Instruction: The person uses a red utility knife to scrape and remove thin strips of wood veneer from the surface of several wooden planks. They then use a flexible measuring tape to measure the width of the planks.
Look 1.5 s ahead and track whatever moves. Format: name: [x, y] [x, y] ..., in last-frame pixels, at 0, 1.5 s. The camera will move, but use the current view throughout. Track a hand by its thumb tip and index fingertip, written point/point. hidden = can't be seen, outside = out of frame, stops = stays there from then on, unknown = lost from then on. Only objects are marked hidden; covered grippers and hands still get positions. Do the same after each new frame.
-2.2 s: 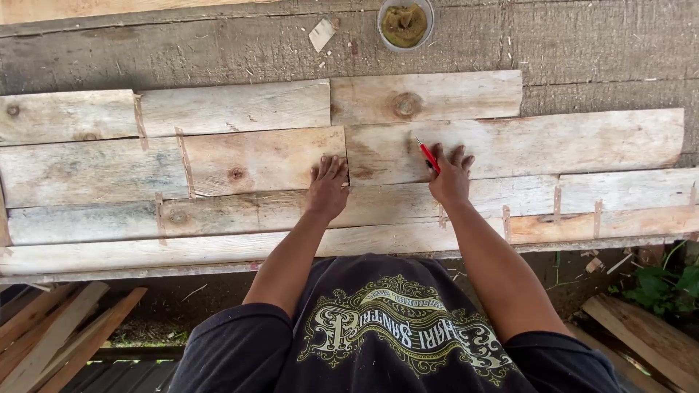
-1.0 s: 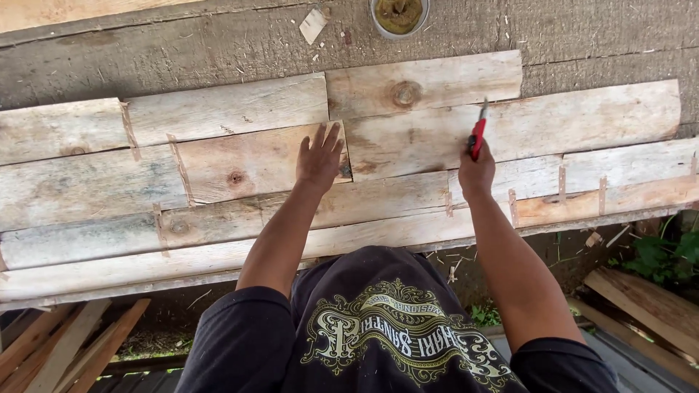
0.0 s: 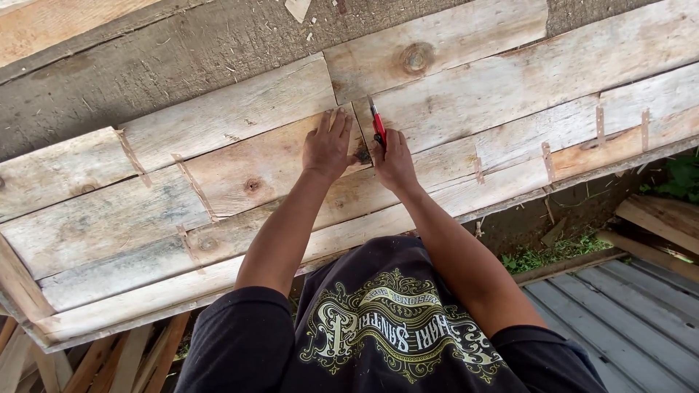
red utility knife: [378, 122] [363, 123]
right hand: [374, 139]/[380, 135] [360, 142]/[371, 143]

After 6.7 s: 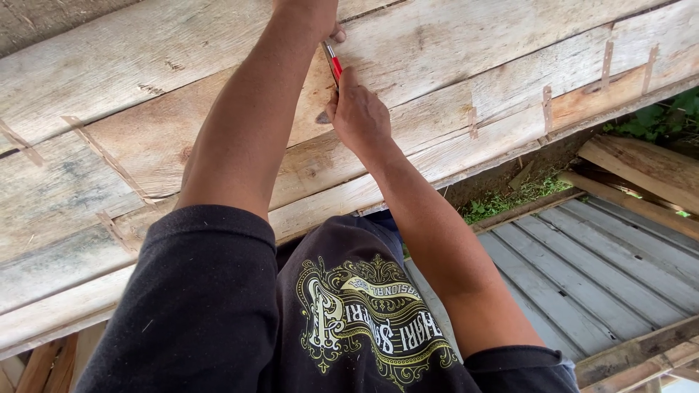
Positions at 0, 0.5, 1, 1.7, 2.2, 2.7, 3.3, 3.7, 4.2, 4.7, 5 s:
red utility knife: [335, 67] [341, 83] [350, 108] [337, 75] [337, 75] [335, 69] [340, 88] [346, 107] [347, 97] [333, 74] [335, 79]
right hand: [335, 97]/[344, 87] [341, 113]/[348, 103] [351, 135]/[359, 126] [338, 103]/[345, 96] [337, 101]/[345, 95] [333, 103]/[342, 92] [333, 125]/[349, 110] [344, 134]/[354, 120] [345, 124]/[354, 119] [333, 105]/[342, 96] [332, 111]/[340, 103]

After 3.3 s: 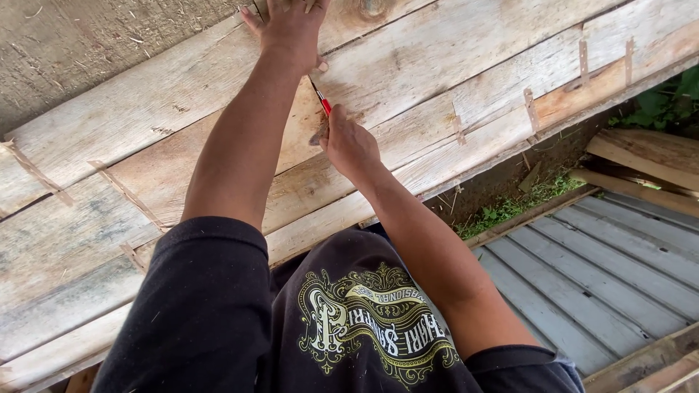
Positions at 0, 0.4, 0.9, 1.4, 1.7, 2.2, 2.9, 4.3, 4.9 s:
red utility knife: [324, 104] [333, 120] [331, 110] [317, 92] [318, 95] [335, 129] [360, 95] [353, 93] [456, 75]
left hand: [323, 67]/outside [322, 67]/outside [321, 67]/outside [321, 70]/outside [320, 67]/outside [319, 63]/outside [330, 127]/[313, 79] [342, 135]/[322, 85] [348, 135]/[327, 83]
right hand: [322, 138]/[336, 122] [333, 146]/[342, 132] [332, 136]/[340, 130] [320, 119]/[327, 111] [318, 124]/[325, 117] [337, 154]/[342, 147] [354, 114]/[368, 103] [349, 112]/[360, 102] [431, 89]/[450, 87]

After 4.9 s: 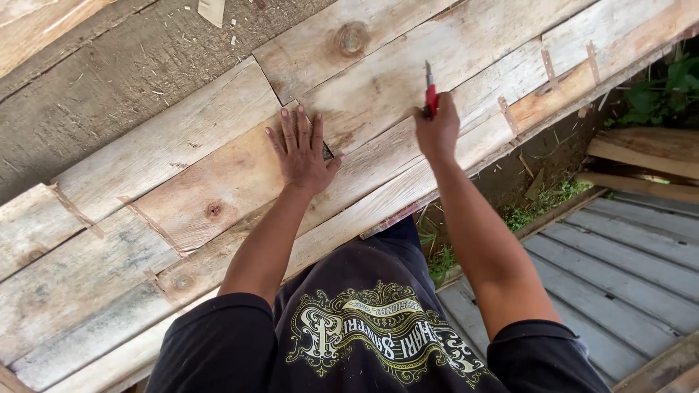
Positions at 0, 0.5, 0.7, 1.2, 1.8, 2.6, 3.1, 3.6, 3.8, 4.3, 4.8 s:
red utility knife: [430, 96] [436, 93] [433, 91] [419, 84] [419, 92] [431, 102] [416, 120] [417, 118] [416, 119] [416, 119] [423, 115]
long pale wood veneer strip: [467, 45] [471, 42] [474, 36] [483, 29] stops
left hand: [340, 157]/[317, 115] [347, 158]/[321, 114] [348, 155]/[320, 115] [347, 154]/[315, 115] [350, 154]/[320, 118] [400, 131]/[334, 113] stops
right hand: [410, 110]/[426, 107] [424, 107]/[439, 94] [423, 109]/[436, 95] [422, 101]/[428, 92] [426, 106]/[433, 90] [434, 107]/[433, 102] [426, 120]/[423, 111] [428, 122]/[423, 112] [428, 121]/[422, 111] [436, 119]/[419, 108] [443, 112]/[426, 104]

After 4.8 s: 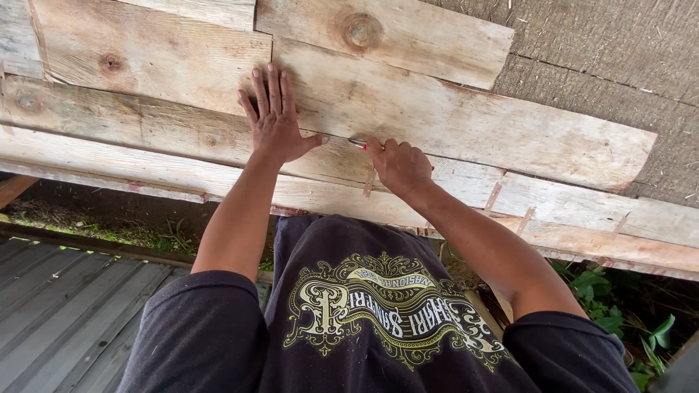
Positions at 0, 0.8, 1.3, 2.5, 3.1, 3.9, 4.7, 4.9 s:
red utility knife: [364, 146] [375, 150] [384, 151] [384, 140] [364, 128] [339, 131] [406, 118] [393, 138]
right hand: [380, 158]/[373, 140] [391, 161]/[386, 144] [396, 163]/[393, 146] [381, 150]/[389, 144] [361, 138]/[365, 126] [342, 143]/[348, 137] [397, 133]/[404, 128] [391, 149]/[397, 141]

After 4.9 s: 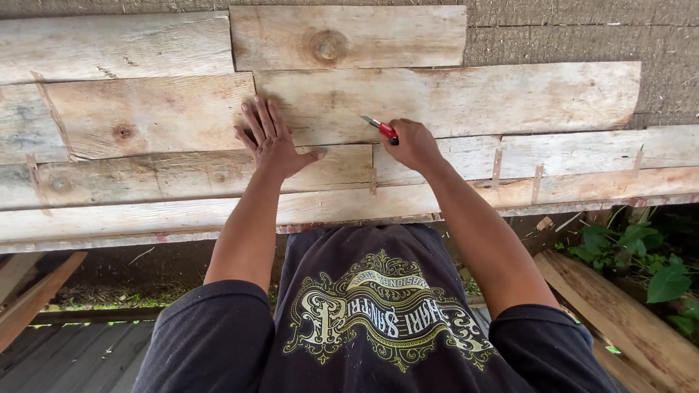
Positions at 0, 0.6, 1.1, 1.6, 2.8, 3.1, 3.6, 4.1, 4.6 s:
red utility knife: [384, 130] [370, 138] [379, 128] [372, 131] [440, 237] [424, 226] [342, 135] stops
long pale wood veneer strip: [449, 103] [449, 103] [449, 103] [449, 103] [449, 103] [449, 103] [428, 101] stops
left hand: [324, 153]/[270, 96] [321, 153]/[267, 98] [323, 153]/[267, 97] [322, 152]/[267, 97] [310, 153]/[262, 102] [287, 150]/[262, 103] [250, 153]/[260, 116] [248, 152]/[258, 117] [259, 153]/[261, 118]
right hand: [386, 140]/[390, 132] [377, 147]/[382, 139] [382, 142]/[388, 136] [376, 145]/[384, 136] [417, 232]/[421, 235] [399, 213]/[423, 220] [331, 145]/[346, 117] [327, 146]/[338, 122] [324, 146]/[338, 121]

